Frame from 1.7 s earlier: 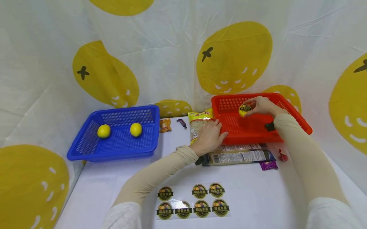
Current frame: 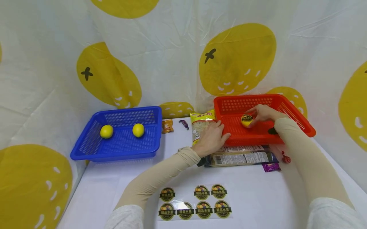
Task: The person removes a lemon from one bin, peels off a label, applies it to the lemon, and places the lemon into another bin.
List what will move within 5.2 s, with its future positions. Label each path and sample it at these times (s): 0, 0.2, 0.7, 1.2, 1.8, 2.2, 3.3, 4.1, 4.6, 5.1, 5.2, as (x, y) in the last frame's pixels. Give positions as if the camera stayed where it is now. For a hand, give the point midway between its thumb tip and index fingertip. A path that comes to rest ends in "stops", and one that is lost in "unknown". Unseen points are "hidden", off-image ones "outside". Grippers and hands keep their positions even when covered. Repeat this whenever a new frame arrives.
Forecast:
right hand: (251, 120) (253, 118) (253, 110) (236, 116) (203, 130) (182, 137) (159, 137) unknown

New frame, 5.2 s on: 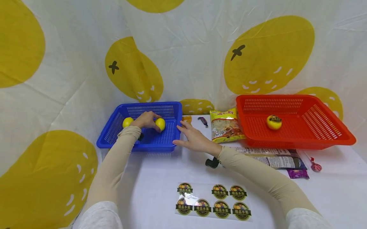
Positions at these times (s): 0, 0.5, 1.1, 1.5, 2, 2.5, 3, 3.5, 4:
yellow lemon: (160, 124) (157, 122) (160, 123) (172, 128) (189, 132) (204, 141) (210, 146) (207, 150) (207, 153)
left hand: (164, 125) (161, 122) (165, 124) (177, 129) (195, 133) (209, 142) (215, 146) (214, 151) (213, 155)

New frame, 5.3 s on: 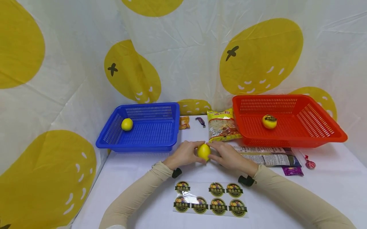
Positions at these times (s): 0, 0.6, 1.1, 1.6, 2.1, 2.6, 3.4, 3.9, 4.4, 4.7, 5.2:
left hand: (210, 153) (204, 154) (202, 158) (205, 168) (212, 181) (217, 187) (218, 188) stops
right hand: (211, 150) (211, 150) (212, 150) (219, 156) (224, 175) (226, 186) (227, 190) stops

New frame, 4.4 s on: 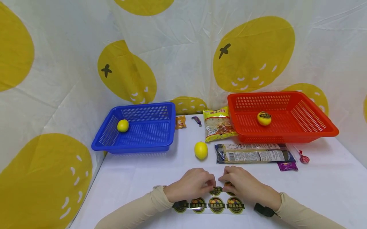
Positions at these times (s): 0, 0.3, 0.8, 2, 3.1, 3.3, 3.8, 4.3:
round black and gold sticker: (216, 190) (216, 191) (216, 189) (198, 163) (200, 151) stops
left hand: (217, 189) (217, 189) (216, 188) (199, 161) (200, 149) (201, 148) stops
right hand: (225, 188) (225, 188) (225, 188) (207, 150) (204, 151) stops

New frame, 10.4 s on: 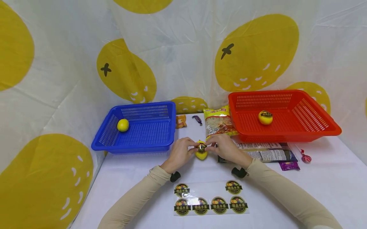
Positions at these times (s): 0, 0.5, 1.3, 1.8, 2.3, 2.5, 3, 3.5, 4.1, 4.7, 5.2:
yellow lemon: (201, 151) (202, 151) (202, 151) (207, 151) (238, 152) (254, 149) (282, 134) (285, 121) (264, 109) (250, 112) (249, 117)
round black and gold sticker: (202, 148) (202, 148) (202, 148) (207, 149) (238, 152) (255, 147) (284, 132) (287, 117) (266, 105) (250, 109) (248, 114)
left hand: (203, 147) (203, 147) (202, 148) (204, 146) (216, 139) (223, 137) (239, 131) (243, 128) (245, 128) (246, 128) unknown
right hand: (208, 148) (209, 148) (203, 152) (209, 152) (240, 154) (256, 151) (285, 136) (289, 121) (267, 108) (252, 112) (251, 117)

